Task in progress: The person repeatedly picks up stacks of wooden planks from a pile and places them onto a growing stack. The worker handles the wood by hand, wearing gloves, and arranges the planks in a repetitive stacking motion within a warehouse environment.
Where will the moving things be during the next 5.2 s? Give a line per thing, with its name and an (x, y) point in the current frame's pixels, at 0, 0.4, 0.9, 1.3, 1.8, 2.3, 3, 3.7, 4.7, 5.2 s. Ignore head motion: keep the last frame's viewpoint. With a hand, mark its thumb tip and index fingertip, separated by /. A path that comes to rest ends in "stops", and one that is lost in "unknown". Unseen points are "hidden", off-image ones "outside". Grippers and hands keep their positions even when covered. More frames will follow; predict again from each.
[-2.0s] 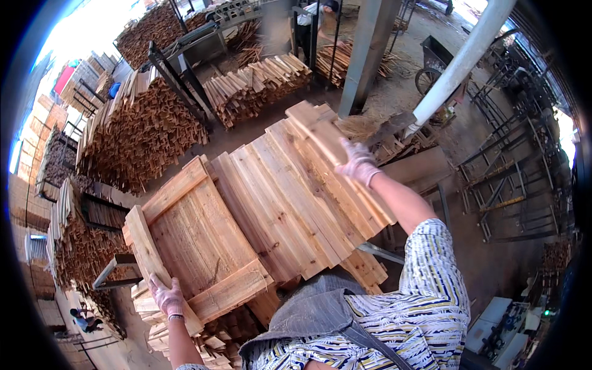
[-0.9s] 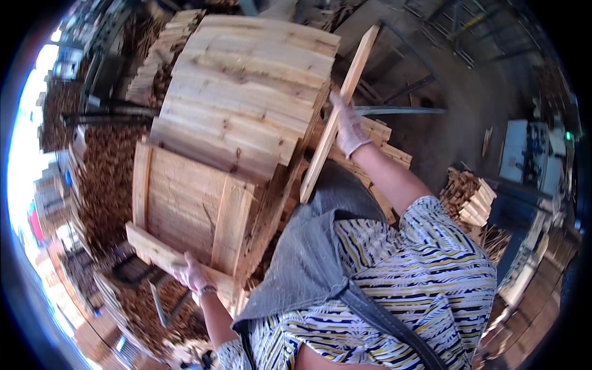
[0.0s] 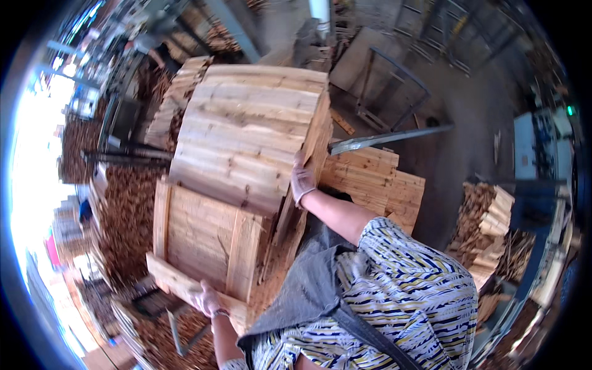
flat wooden plank: (296, 190) (260, 128) (275, 149) (261, 149) stops
small bunch of wooden planks: (194, 289) (197, 291) (198, 296) (192, 303) (193, 259) (194, 264) (191, 257) (196, 262) (226, 156) (223, 168)
flat wooden plank: hidden hidden hidden hidden hidden (237, 123) (192, 117) (199, 125) stops
left hand: (202, 281)/(190, 294) (209, 283)/(190, 299) (211, 289)/(194, 302) (207, 298)/(192, 305) (201, 264)/(193, 260) (222, 269)/(196, 285) (219, 267)/(193, 282) (207, 251)/(200, 263) (239, 263)/(224, 269) (240, 262)/(224, 267)
right hand: (299, 154)/(309, 154) (293, 146)/(289, 113) (296, 152)/(266, 154) (256, 195)/(236, 177) (170, 246)/(178, 239) (250, 132)/(228, 122) (194, 119)/(184, 125) (189, 223)/(180, 200) (218, 168)/(200, 141) (210, 182)/(200, 155)

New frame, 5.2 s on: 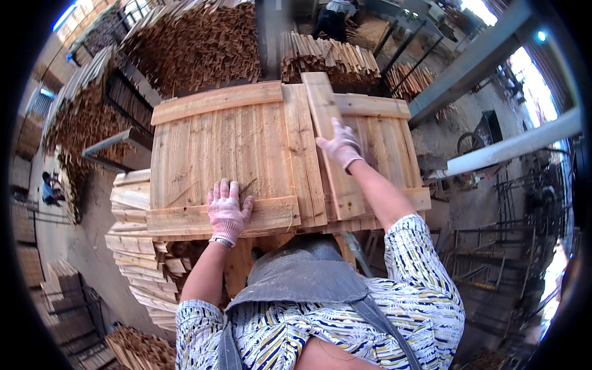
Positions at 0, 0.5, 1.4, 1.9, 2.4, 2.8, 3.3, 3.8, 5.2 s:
small bunch of wooden planks: (331, 148) (322, 161) (317, 150) stops
large bundle of wooden planks: hidden hidden (146, 257) (146, 257) (145, 249) (148, 250) (145, 253) (162, 267) (184, 286)
left hand: (249, 198)/(234, 182) (245, 207)/(229, 195) (213, 321)/(215, 317) (202, 315)/(205, 313) (139, 276)/(147, 277) (141, 263)/(146, 277) (137, 270)/(142, 270) (165, 287)/(166, 284) (173, 303)/(180, 300)
right hand: (317, 140)/(336, 121) (313, 160)/(329, 142) (259, 250)/(260, 248) (191, 270)/(202, 280) (159, 232)/(173, 236) (156, 237)/(171, 237) (155, 252)/(164, 253) (177, 275)/(185, 271) (179, 277)/(185, 283)

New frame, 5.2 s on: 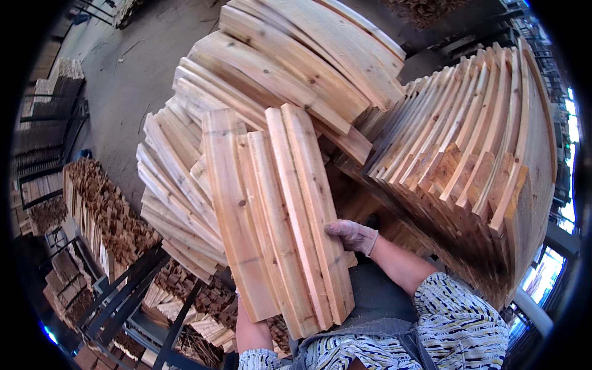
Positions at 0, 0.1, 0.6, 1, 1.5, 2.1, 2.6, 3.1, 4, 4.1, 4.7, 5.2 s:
large bundle of wooden planks: (276, 217) (276, 219) (262, 233) (306, 129) (564, 189) (548, 199) (536, 174) (526, 172) (518, 168) (518, 169) (534, 180) (533, 160)
knotty wooden planks: hidden hidden hidden hidden hidden (558, 241) (550, 235) (550, 246) (542, 253) (542, 254) (537, 251) (537, 251)
pair of wooden planks: hidden hidden hidden hidden hidden hidden (545, 230) (545, 230) (545, 230) (545, 230) (546, 240) (550, 254)
left hand: (241, 243)/(252, 236) (242, 242)/(252, 235) (236, 238)/(243, 231) (281, 234)/(267, 202) unknown
right hand: (328, 229)/(310, 231) (327, 228)/(309, 229) (339, 265)/(325, 261) (532, 318)/(500, 294) unknown

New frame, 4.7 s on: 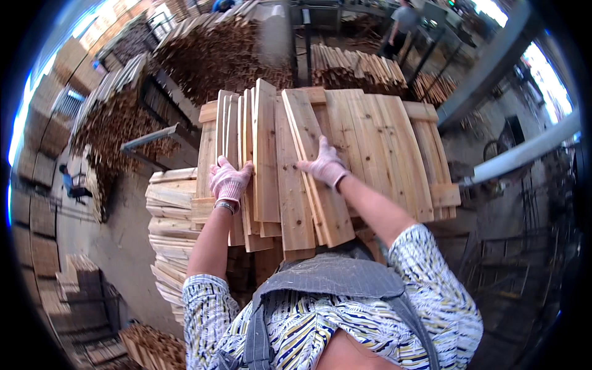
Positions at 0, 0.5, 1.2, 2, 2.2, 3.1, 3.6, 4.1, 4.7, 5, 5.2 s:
large bundle of wooden planks: (257, 166) (265, 153) (267, 145) (262, 161) (256, 164) (263, 161) (267, 165) (264, 172) (258, 181) (252, 167) (268, 158)
pair of wooden planks: (316, 166) (377, 146) (438, 147) (431, 158) (431, 158) hidden hidden hidden hidden hidden hidden
flat wooden plank: (294, 180) (294, 180) (294, 180) (294, 180) (295, 177) (375, 129) (368, 107) (385, 113) stops
flat wooden plank: hidden hidden hidden hidden hidden (308, 184) (308, 184) (306, 195) (372, 194) (409, 186) (428, 234)
left hand: (251, 162)/(222, 159) (252, 151)/(221, 144) (250, 148)/(218, 143) (253, 162)/(223, 157) (254, 165)/(222, 160) (257, 164)/(224, 160) (256, 168)/(225, 164) (257, 168)/(225, 165) (264, 179)/(237, 174) (252, 160)/(229, 162) (262, 150)/(231, 147)
right hand: (297, 164)/(324, 135) (365, 154)/(383, 127) (432, 147)/(441, 132) (380, 147)/(389, 128) (286, 168)/(311, 145) (396, 150)/(389, 127) (399, 115)/(379, 96) (308, 175)/(323, 152) (371, 194)/(389, 173) (413, 186)/(421, 179) (438, 225)/(439, 225)

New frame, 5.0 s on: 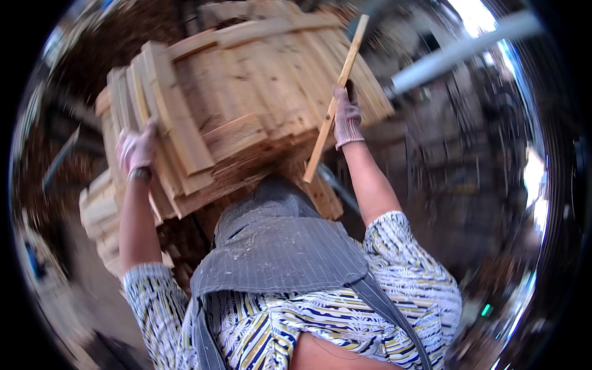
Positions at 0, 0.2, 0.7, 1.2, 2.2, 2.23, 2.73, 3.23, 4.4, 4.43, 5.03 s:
large bundle of wooden planks: (159, 129) (200, 101) (248, 80) (194, 79) (211, 94) (213, 94) (204, 96) (209, 91) (122, 140) (121, 145) (113, 126)
flat wooden plank: (337, 97) (372, 149) (361, 124) (355, 131) (333, 107) (334, 105) stops
left hand: (157, 121)/(136, 135) (165, 107)/(135, 119) (168, 98)/(138, 112) (159, 110)/(126, 122) (158, 119)/(132, 130) (159, 118)/(134, 130) (161, 111)/(130, 127) (163, 97)/(144, 110) (158, 124)/(156, 126) (156, 126)/(157, 127) (139, 113)/(146, 103)
right hand: (341, 98)/(348, 93) (381, 137)/(381, 138) (367, 118)/(366, 127) (368, 124)/(370, 136) (345, 116)/(326, 102) (345, 115)/(326, 101) (276, 55)/(278, 44) (163, 95)/(192, 79) (243, 94)/(258, 60) (237, 94)/(252, 59) (144, 101)/(170, 84)

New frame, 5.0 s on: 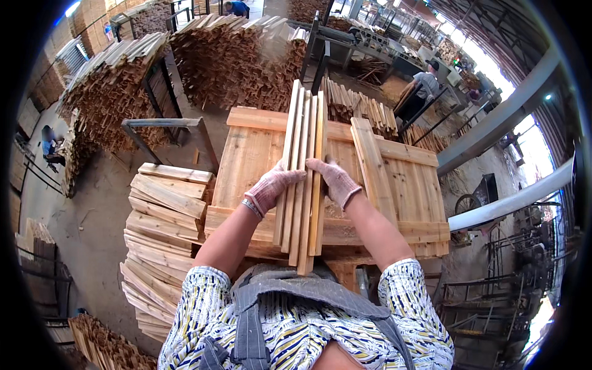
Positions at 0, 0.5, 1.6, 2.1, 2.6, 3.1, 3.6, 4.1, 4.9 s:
large bundle of wooden planks: (302, 176) (239, 172) (249, 176) (257, 169) (273, 182) stops
pair of wooden planks: (374, 176) (374, 176) (374, 176) (374, 176) (374, 178) (374, 177) (371, 182) (365, 213) hidden
few yellowish wooden planks: hidden (329, 182) (301, 178) (325, 178) (330, 185) (330, 185) (330, 185) (330, 185) hidden
left hand: (304, 171)/(304, 162) (254, 173)/(233, 155) (232, 169)/(213, 158) (235, 159)/(224, 149) (235, 155)/(220, 145) (235, 157)/(225, 148) (235, 165)/(218, 153) (264, 207)/(239, 195) (175, 313)/(169, 320)
right hand: (308, 162)/(319, 156) (323, 175)/(344, 156) (292, 166)/(315, 149) (320, 173)/(335, 161) (368, 187)/(387, 170) (372, 191)/(385, 179) (365, 201)/(376, 188) (370, 223)/(371, 211) (198, 267)/(212, 272)

